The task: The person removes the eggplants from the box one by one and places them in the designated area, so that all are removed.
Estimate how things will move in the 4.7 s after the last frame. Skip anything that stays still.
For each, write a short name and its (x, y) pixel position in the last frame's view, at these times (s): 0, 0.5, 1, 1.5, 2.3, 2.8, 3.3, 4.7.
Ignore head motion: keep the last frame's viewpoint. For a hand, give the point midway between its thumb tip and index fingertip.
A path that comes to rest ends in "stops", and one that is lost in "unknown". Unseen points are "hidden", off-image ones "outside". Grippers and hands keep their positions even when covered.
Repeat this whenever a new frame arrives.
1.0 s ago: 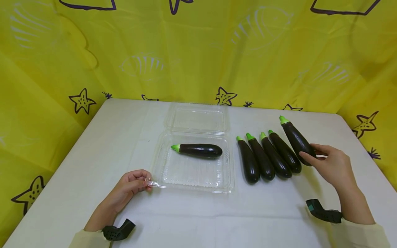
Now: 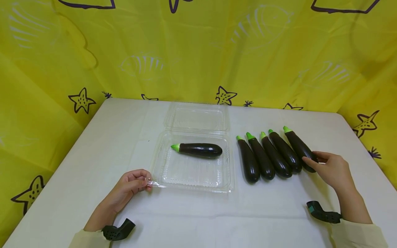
right hand: (311, 156) (310, 158) (312, 158) (305, 146) (259, 147) (231, 149) (215, 153) (212, 153)

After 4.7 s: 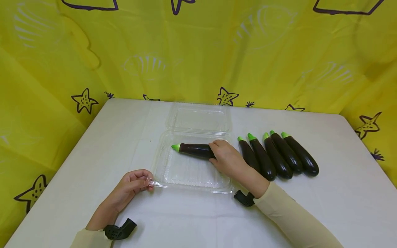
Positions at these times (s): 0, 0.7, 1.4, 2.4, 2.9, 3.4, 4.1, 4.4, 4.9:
dark purple eggplant with green stem: (198, 150) (205, 139) (223, 136) (267, 134) (286, 135) (305, 137) (318, 144) (317, 147) (318, 150)
right hand: (213, 154) (223, 145) (240, 143) (281, 143) (303, 147) (318, 151) (329, 158) (330, 161) (331, 163)

